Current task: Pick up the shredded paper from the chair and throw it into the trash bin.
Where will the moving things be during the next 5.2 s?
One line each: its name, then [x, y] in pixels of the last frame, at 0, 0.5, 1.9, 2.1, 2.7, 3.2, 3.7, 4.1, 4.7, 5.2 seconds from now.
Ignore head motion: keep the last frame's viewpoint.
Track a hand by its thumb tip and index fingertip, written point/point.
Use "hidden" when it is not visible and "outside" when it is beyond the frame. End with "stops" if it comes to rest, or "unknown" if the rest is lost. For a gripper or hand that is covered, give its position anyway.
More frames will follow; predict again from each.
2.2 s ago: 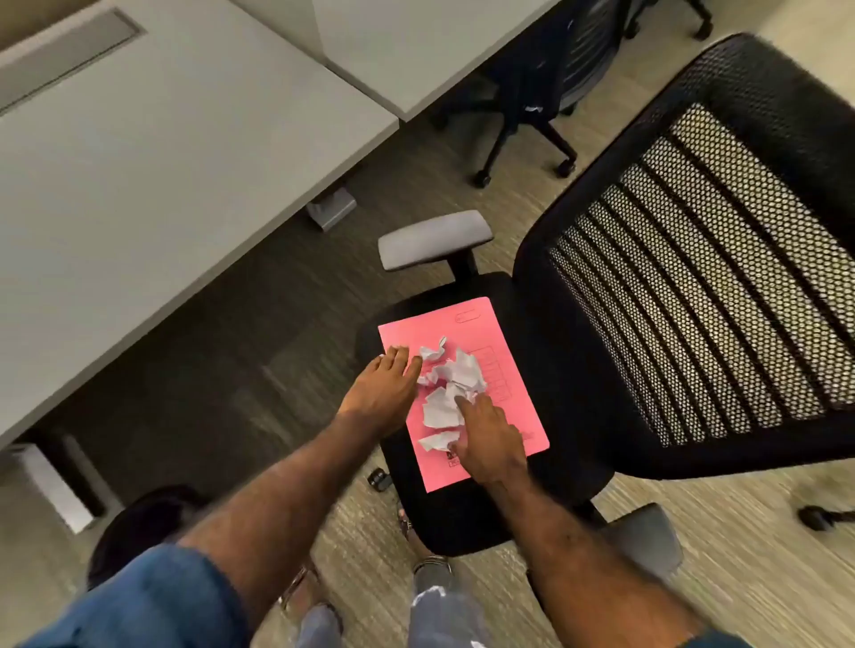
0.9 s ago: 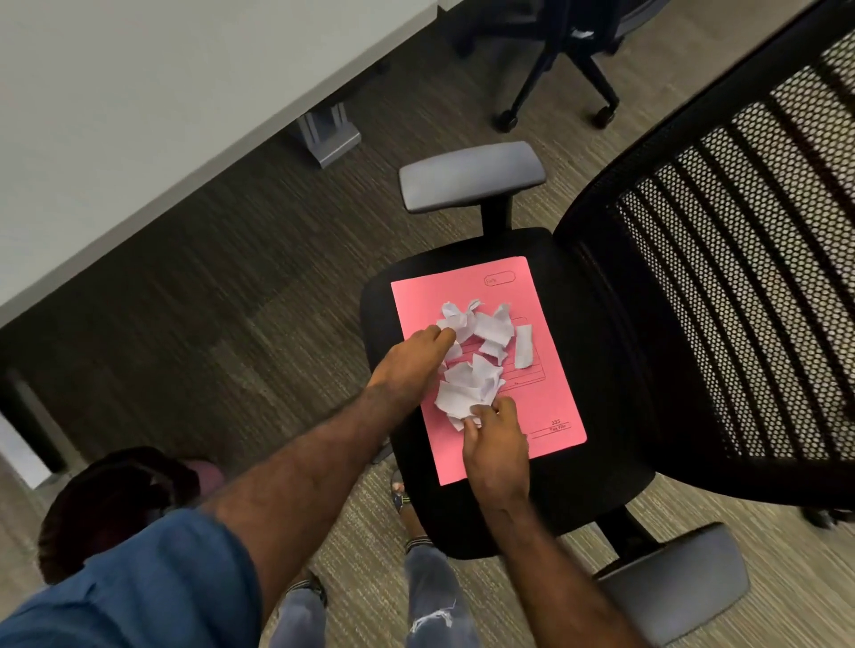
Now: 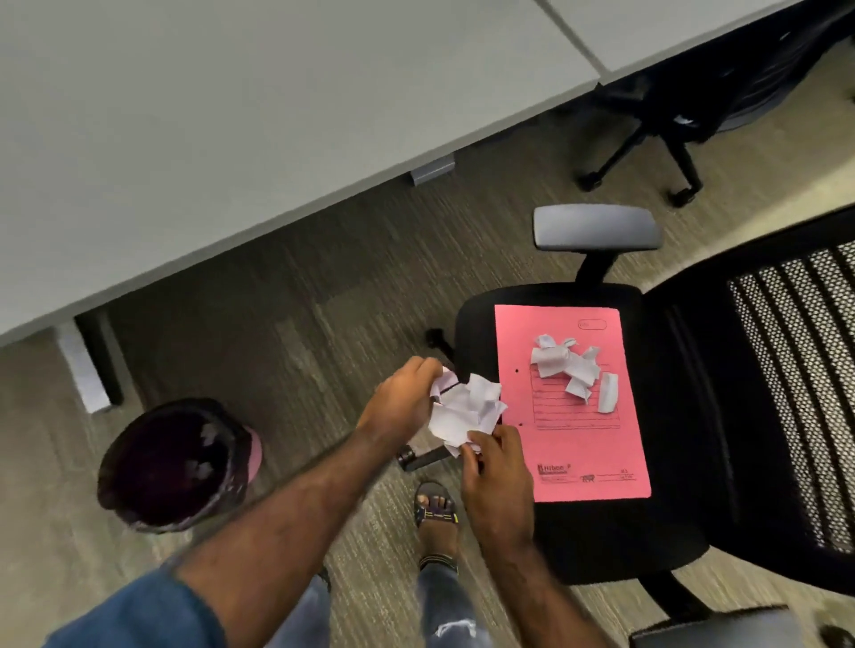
bunch of torn white paper: [465, 409] [331, 419] [203, 457] stops
small wad of white paper scraps: [549, 354] [549, 354] [549, 354] [549, 354] [549, 354] [549, 354] [549, 354] [558, 360] [548, 359] [499, 358]
small wad of white paper scraps: [594, 390] [594, 390] [594, 390] [594, 390] [594, 390] [594, 390] [594, 390] [578, 385] [587, 398] [546, 415]
rectangular white paper strip: hidden hidden hidden hidden hidden hidden hidden hidden [565, 395] [557, 370]
left hand: [432, 388]/[437, 383] [250, 426]/[255, 417] [85, 505]/[87, 491] [112, 489]/[110, 478] [281, 395]/[275, 391] [446, 359]/[434, 344] [545, 384]/[553, 328] [550, 375]/[572, 334] [542, 369]/[550, 356] [494, 368]/[497, 358]
right hand: [466, 448]/[468, 438] [298, 468]/[300, 454] [132, 498]/[124, 484] [154, 493]/[149, 476] [306, 431]/[310, 402] [458, 385]/[468, 353] [564, 396]/[604, 353] [574, 390]/[597, 351] [583, 405]/[588, 389] [556, 405]/[556, 399]

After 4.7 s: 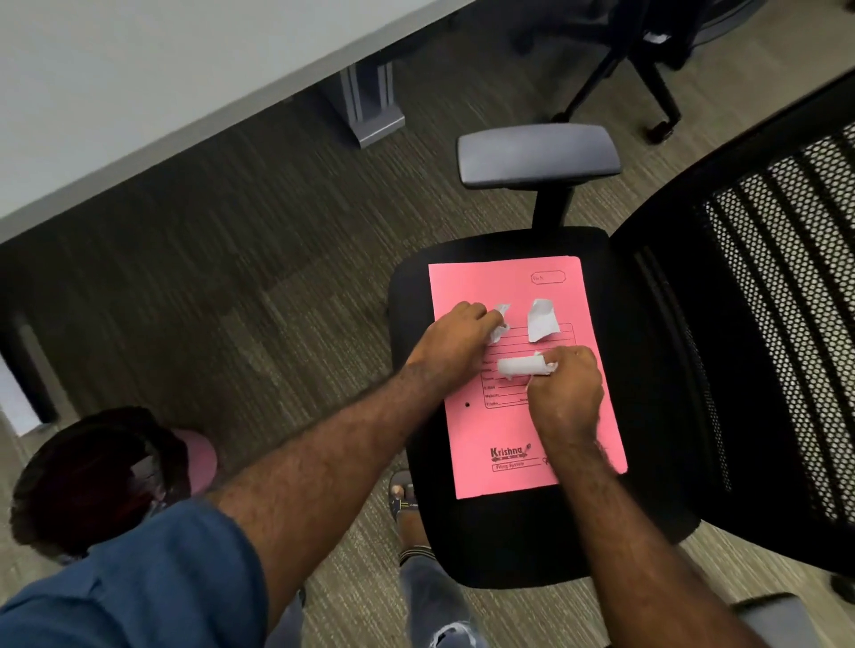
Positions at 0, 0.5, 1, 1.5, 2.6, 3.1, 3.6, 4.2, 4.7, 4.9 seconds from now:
small wad of white paper scraps: [498, 325] [441, 328] [357, 337] [227, 379] [22, 507] hidden hidden hidden hidden hidden
small wad of white paper scraps: [549, 366] [499, 391] [399, 389] [246, 412] outside hidden hidden hidden hidden hidden
rectangular white paper strip: [522, 365] [511, 336] stops
left hand: [487, 337]/[497, 320] [425, 341]/[430, 329] [327, 357]/[334, 343] [186, 401]/[189, 390] outside [10, 512]/outside [122, 426]/[111, 409] [375, 363]/[369, 338] [498, 354]/[489, 321] [507, 351]/[497, 323]
right hand: [542, 375]/[547, 355] [507, 379]/[506, 371] [403, 382]/[394, 374] [241, 417]/[229, 414] outside [33, 497]/[15, 485] [175, 429]/[167, 405] [420, 364]/[423, 334] [520, 350]/[548, 303] [529, 345]/[552, 304]

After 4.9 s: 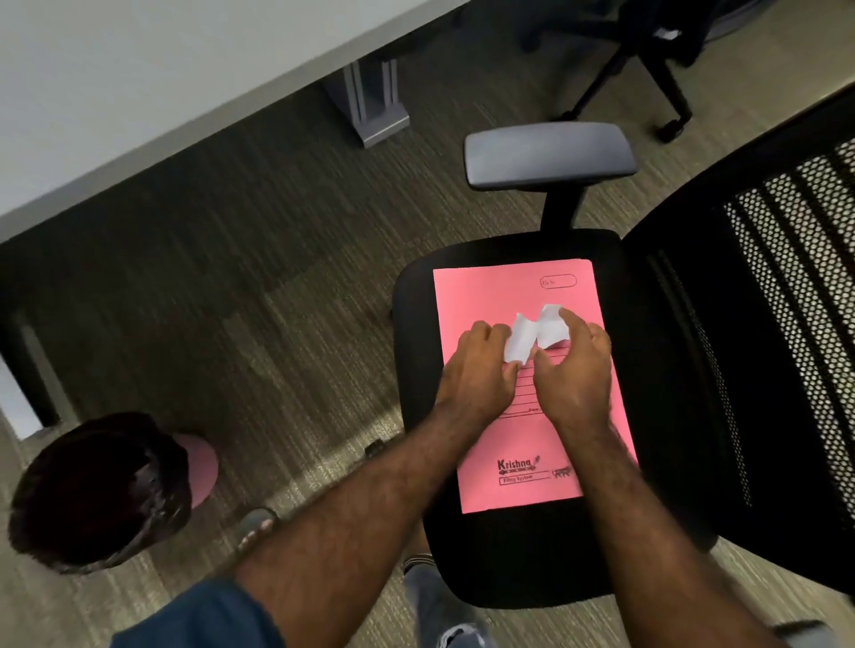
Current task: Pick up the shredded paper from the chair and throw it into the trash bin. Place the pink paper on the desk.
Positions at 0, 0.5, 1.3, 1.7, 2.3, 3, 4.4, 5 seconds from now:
rectangular white paper strip: [520, 339] [517, 335] [325, 355] [165, 420] [28, 498] hidden hidden hidden
torn white paper piece: [552, 326] [546, 322] [342, 332] [177, 392] [33, 481] hidden hidden hidden
left hand: [517, 360]/[507, 331] [504, 345]/[501, 327] [296, 380]/[293, 354] [127, 448]/[122, 422] outside [17, 515]/[15, 492] [402, 385]/[401, 360] [465, 382]/[449, 366]
right hand: [540, 354]/[565, 311] [544, 350]/[553, 335] [334, 376]/[340, 351] [167, 432]/[174, 405] [25, 520]/[34, 486] [61, 524]/[57, 488] [453, 411]/[455, 374] [574, 402]/[605, 372]

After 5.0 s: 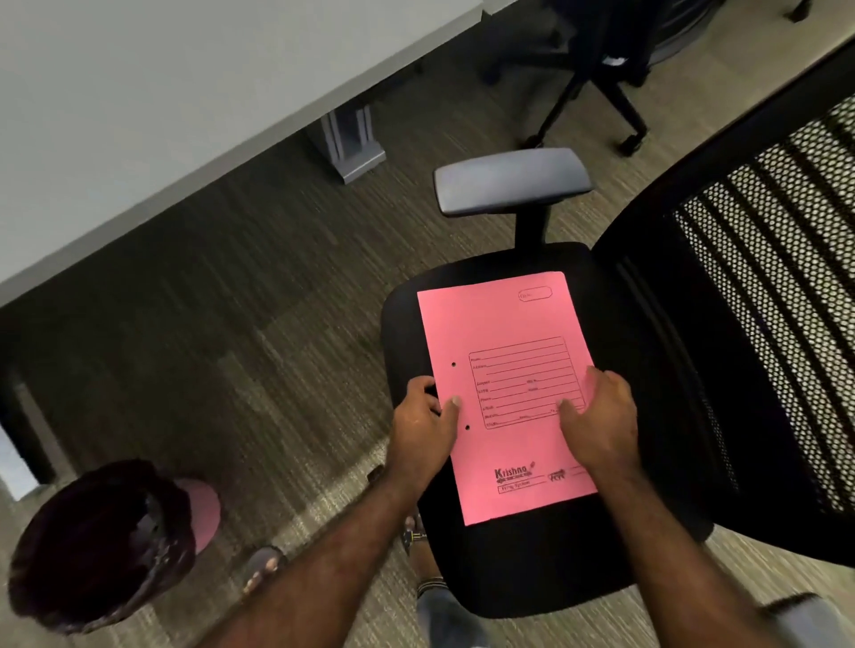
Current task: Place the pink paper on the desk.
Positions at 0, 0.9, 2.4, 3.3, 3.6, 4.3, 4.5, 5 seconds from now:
pink paper folder: [510, 395] [438, 406] outside outside outside outside outside outside
left hand: [455, 396]/[439, 382] [345, 411]/[349, 402] outside outside outside outside outside outside
right hand: [561, 406]/[587, 375] [478, 424]/[503, 392] outside outside outside outside outside outside

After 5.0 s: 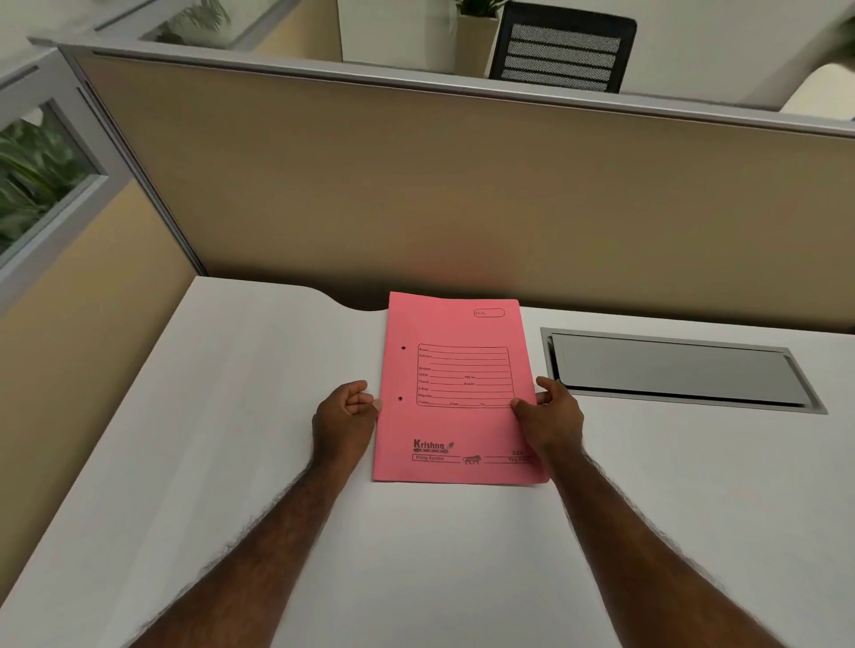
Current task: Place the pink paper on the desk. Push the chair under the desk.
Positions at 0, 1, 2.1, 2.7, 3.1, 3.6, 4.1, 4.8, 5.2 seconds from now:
pink paper folder: [458, 386] [458, 367] stops
left hand: [375, 401]/[362, 386] [390, 630]/[380, 606] outside unknown
right hand: [518, 398]/[543, 378] [575, 610]/[587, 572] outside unknown

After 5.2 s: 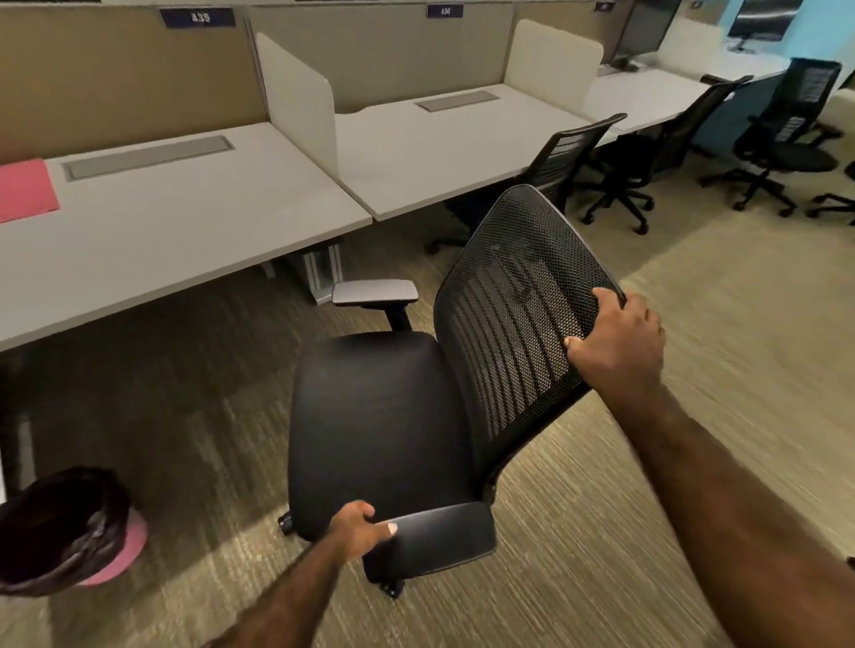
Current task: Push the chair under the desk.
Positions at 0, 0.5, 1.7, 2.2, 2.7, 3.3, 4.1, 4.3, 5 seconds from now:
black mesh-back office chair: [448, 394] [439, 388] [313, 457] [224, 522] [115, 627] [90, 621] [121, 527] [110, 498] [82, 392]
left hand: [395, 526]/[372, 516] [375, 542]/[370, 536] [317, 508]/[319, 498] [246, 536]/[265, 540] [109, 602]/[116, 633] outside outside outside outside
right hand: [567, 344]/[600, 296] [554, 339]/[587, 292] [412, 398]/[448, 392] [231, 538]/[293, 517] outside/[117, 628] [187, 493]/[244, 476] [163, 428]/[250, 438] [138, 392]/[225, 413] [219, 302]/[238, 274]

